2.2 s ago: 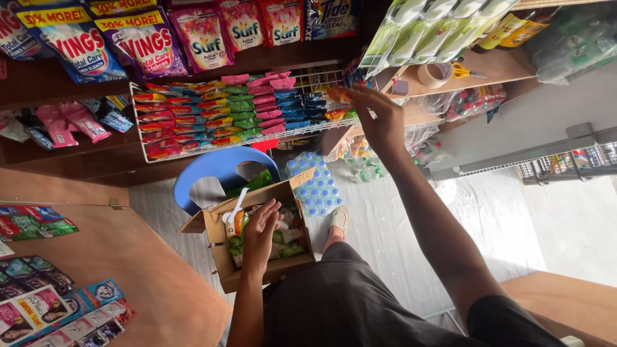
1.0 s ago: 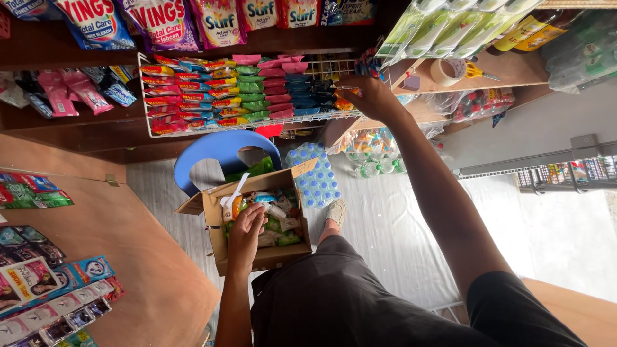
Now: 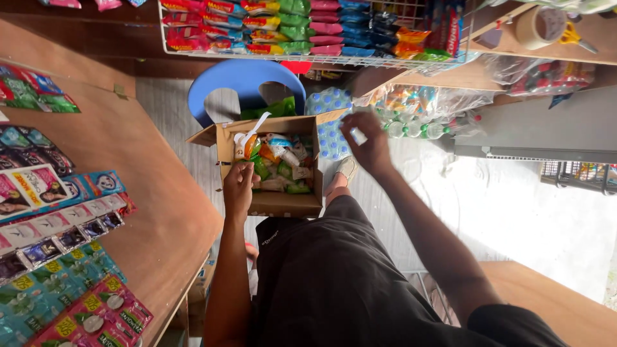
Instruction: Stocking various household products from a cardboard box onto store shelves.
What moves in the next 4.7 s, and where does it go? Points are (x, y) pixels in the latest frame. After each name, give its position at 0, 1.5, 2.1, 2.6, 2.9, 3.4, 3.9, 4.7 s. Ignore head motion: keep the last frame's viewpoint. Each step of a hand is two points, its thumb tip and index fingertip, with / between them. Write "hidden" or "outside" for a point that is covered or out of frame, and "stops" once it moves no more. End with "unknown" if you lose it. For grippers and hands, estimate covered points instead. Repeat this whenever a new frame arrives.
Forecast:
orange snack packet: (251, 147) (246, 159) (332, 148) (325, 140) (332, 137) (406, 46) (414, 14) (410, 27)
left hand: (251, 166)/(254, 165) (253, 162)/(252, 161) (329, 169)/(313, 143) (305, 133)/(308, 124) (310, 122)/(317, 125) (343, 121)/(345, 105) (301, 149)/(303, 138) (250, 151)/(250, 140)
right hand: (342, 130)/(346, 129) (293, 174)/(292, 172) (346, 131)/(330, 121) (355, 143)/(350, 145) (360, 149)/(362, 146) (413, 58)/(422, 41) (411, 23)/outside (418, 21)/(413, 21)

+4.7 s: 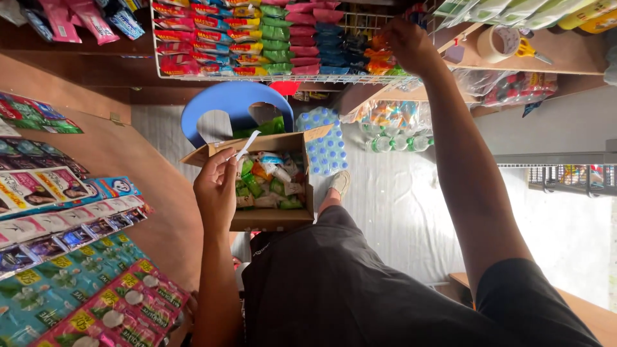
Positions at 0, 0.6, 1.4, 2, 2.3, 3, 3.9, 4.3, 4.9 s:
orange snack packet: (260, 172) (260, 172) (260, 172) (260, 172) (260, 172) (266, 182) (315, 178) (320, 150) (322, 157)
left hand: (235, 161)/(234, 151) (238, 161)/(239, 152) (239, 165)/(238, 156) (232, 168)/(232, 159) (237, 183)/(240, 188) (268, 184)/(265, 183) (315, 197)/(320, 175) (320, 167)/(306, 147) (302, 154)/(310, 156)
right hand: (386, 36)/(381, 36) (389, 37)/(389, 39) (385, 33)/(386, 35) (389, 45)/(391, 32) (343, 165)/(345, 162) (298, 201)/(297, 193) (327, 152)/(314, 154) (338, 140)/(326, 129) (359, 147)/(345, 150)

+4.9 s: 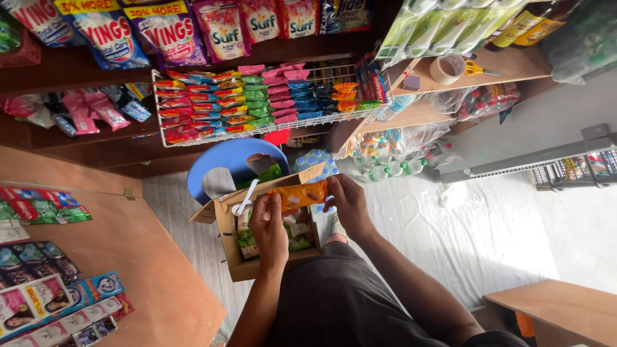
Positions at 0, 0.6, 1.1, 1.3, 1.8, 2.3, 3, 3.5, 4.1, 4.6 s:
orange snack packet: (298, 196) (340, 175) (347, 63) (347, 74) (349, 80) (348, 90) hidden hidden hidden hidden
left hand: (274, 197)/(284, 197) (338, 178)/(332, 166) (350, 64)/(350, 50) (343, 79)/(349, 72) (362, 82)/(346, 76) (362, 76)/(343, 80) (237, 226)/(241, 234) (261, 237)/(258, 237) stops
right hand: (330, 181)/(319, 185) (365, 175)/(351, 177) (382, 187)/(375, 183) (375, 192)/(368, 188) (367, 196)/(360, 193) (357, 208)/(351, 206) (302, 230)/(303, 235) (294, 242)/(289, 238) (288, 241)/(285, 239) (289, 245)/(287, 243)

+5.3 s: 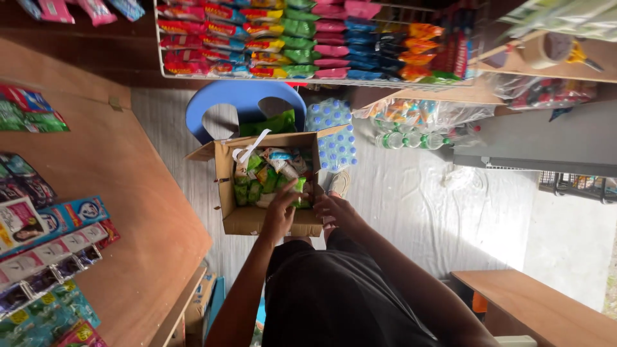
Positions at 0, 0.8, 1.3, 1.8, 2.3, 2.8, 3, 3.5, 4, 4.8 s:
green snack packet: (298, 187) (351, 169) (476, 79) (454, 45) (439, 56) (432, 59) (440, 60) stops
green snack packet: hidden hidden hidden hidden hidden hidden hidden (272, 176) (284, 183) (338, 181)
left hand: (298, 209)/(306, 197) (334, 180)/(334, 170) (333, 168)/(341, 162) (318, 189)/(321, 180) (309, 193)/(313, 185) (306, 192)/(308, 184) (291, 192)/(293, 183) (284, 188)/(282, 193) (290, 187)/(278, 185) (328, 187)/(330, 179)
right hand: (325, 198)/(316, 202) (378, 162)/(360, 166) (499, 97)/(507, 74) (470, 37)/(466, 25) (449, 51)/(444, 42) (440, 50)/(435, 43) (444, 79)/(444, 71) (314, 210)/(312, 207) (313, 211)/(312, 206) (356, 177)/(346, 170)

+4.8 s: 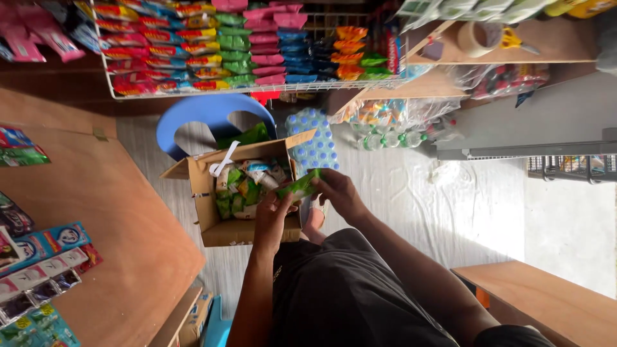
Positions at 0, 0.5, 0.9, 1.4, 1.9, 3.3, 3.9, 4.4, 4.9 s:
green snack packet: (300, 186) (326, 157) (343, 139) (379, 38) (372, 48) (359, 42) (356, 54) (355, 50) (338, 39)
left hand: (289, 193)/(293, 185) (303, 164)/(304, 165) (296, 164)/(304, 166) (268, 191)/(271, 189) (254, 192)/(259, 191) (337, 40)/(345, 35) (335, 47)/(341, 36) (338, 40)/(339, 29) (288, 129)/(281, 134)
right hand: (315, 180)/(307, 174) (357, 146)/(343, 153) (373, 133)/(359, 135) (387, 36)/(386, 26) (368, 40)/(362, 37) (370, 53)/(354, 33) (373, 57)/(348, 46) (359, 54)/(346, 40) (335, 154)/(328, 140)

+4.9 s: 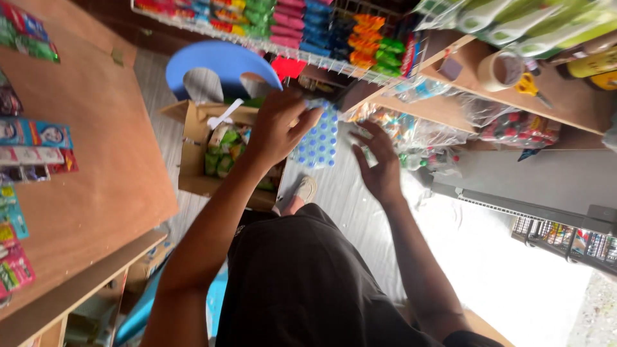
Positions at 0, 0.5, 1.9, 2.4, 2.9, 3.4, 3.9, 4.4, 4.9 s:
green snack packet: hidden (235, 146) (277, 162) (291, 145) (311, 144) (387, 47) (409, 23) (403, 27) (402, 29)
left hand: (318, 109)/(309, 112) (234, 164)/(230, 157) (272, 176)/(277, 168) (264, 136)/(277, 125) (296, 139)/(297, 116) (380, 53)/(390, 27) (407, 30)/(415, 12) (404, 30)/(401, 18) (406, 34)/(396, 21)
right hand: (353, 150)/(352, 134) (279, 185)/(278, 174) (297, 148)/(289, 144) (320, 151)/(318, 150) (340, 156)/(336, 153) (375, 160)/(374, 153) (371, 178)/(368, 171) (367, 182)/(363, 177) (363, 187)/(359, 180)

